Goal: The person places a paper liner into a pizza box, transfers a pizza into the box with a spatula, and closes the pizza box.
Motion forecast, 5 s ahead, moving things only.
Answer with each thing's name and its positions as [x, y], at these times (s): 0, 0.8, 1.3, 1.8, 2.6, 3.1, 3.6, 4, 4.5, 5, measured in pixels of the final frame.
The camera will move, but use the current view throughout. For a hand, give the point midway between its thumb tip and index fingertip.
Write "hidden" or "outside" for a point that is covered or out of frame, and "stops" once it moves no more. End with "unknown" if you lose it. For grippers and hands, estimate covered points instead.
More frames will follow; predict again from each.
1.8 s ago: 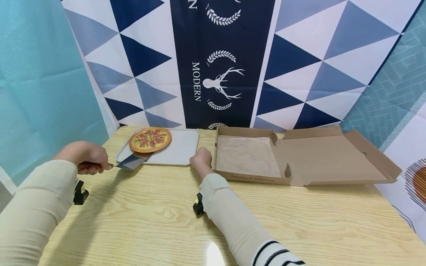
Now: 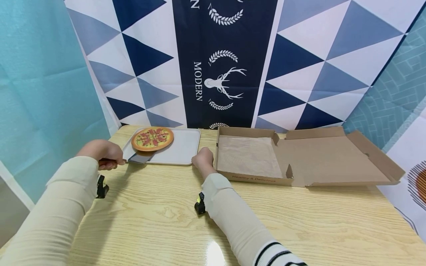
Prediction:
metal spatula with wooden handle: [134, 159] [138, 158] [139, 157] [141, 156] [145, 155] stops
left hand: [130, 166] [133, 164] [137, 163] [141, 162] [145, 161] [147, 159] stops

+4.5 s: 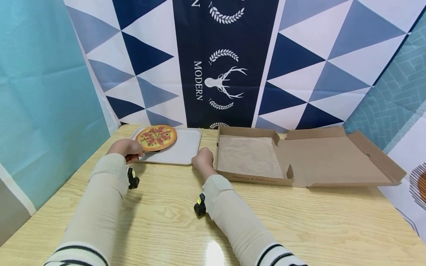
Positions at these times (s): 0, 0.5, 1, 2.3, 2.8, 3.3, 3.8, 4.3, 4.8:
round toy pizza: [156, 138] [156, 138] [156, 137] [155, 142] [155, 142] [157, 143] [158, 144] [160, 144] [164, 144]
metal spatula with wooden handle: [147, 152] [146, 153] [144, 155] [140, 160] [139, 160] [141, 161] [141, 161] [142, 162] [145, 162]
right hand: [203, 160] [203, 160] [203, 160] [203, 159] [201, 157] [200, 154] [202, 161] [207, 163] [212, 163]

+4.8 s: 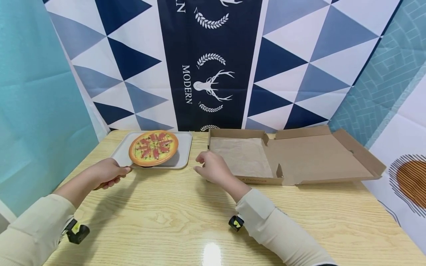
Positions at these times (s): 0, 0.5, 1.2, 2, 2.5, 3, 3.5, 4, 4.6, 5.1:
round toy pizza: [154, 148] [158, 148] [162, 149] [169, 149] [171, 148] [174, 147] [177, 148] [182, 148] [185, 148] [188, 148]
metal spatula with wooden handle: [134, 166] [138, 166] [141, 166] [148, 166] [150, 166] [152, 165] [155, 165] [161, 165] [163, 164] [165, 165]
left hand: [135, 176] [138, 177] [141, 177] [147, 177] [149, 175] [151, 175] [154, 174] [159, 174] stops
right hand: [202, 165] [207, 165] [216, 164] [227, 164] [234, 164] [242, 162] [253, 160] [265, 162] [275, 161] [282, 163]

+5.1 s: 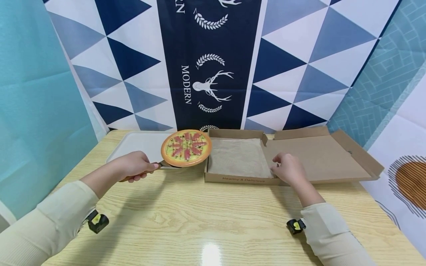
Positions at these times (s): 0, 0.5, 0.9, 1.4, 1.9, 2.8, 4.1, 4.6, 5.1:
round toy pizza: [186, 148] [191, 148] [195, 148] [200, 148] [207, 147] [217, 147] [227, 150] [231, 153] [233, 155]
metal spatula with wooden handle: [164, 164] [168, 164] [172, 162] [177, 161] [184, 161] [193, 159] [204, 161] [209, 164] [211, 166]
left hand: [160, 172] [164, 172] [168, 171] [172, 169] [178, 167] [189, 167] [201, 167] [205, 168] [208, 168]
right hand: [281, 164] [284, 167] [284, 169] stops

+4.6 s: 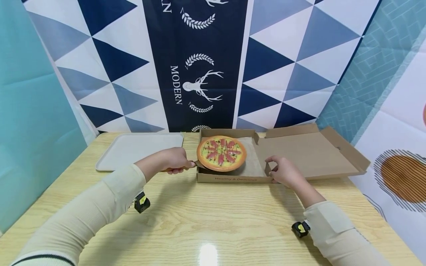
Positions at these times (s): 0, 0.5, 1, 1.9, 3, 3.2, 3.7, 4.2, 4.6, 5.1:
metal spatula with wooden handle: [200, 165] [202, 166] [205, 166] [206, 164] [204, 155] [204, 155] [205, 154] [204, 158] [202, 160] [200, 160]
left hand: [196, 169] [199, 169] [203, 168] [205, 164] [204, 157] [203, 154] [200, 153] [195, 152] [193, 151] [191, 150]

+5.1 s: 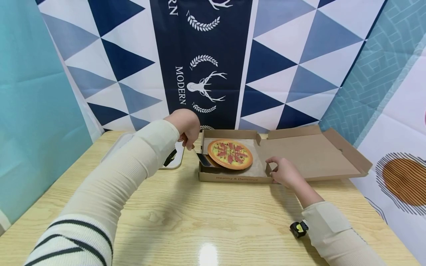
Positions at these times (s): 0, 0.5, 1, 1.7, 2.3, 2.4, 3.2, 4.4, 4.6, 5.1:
metal spatula with wooden handle: [203, 159] [202, 160] [200, 160] [198, 160] [193, 159] [191, 158] [185, 157] [184, 163] [182, 163] [177, 164]
left hand: [194, 149] [192, 148] [191, 146] [190, 144] [184, 144] [182, 145] [170, 149] [169, 167] [167, 168] [163, 171]

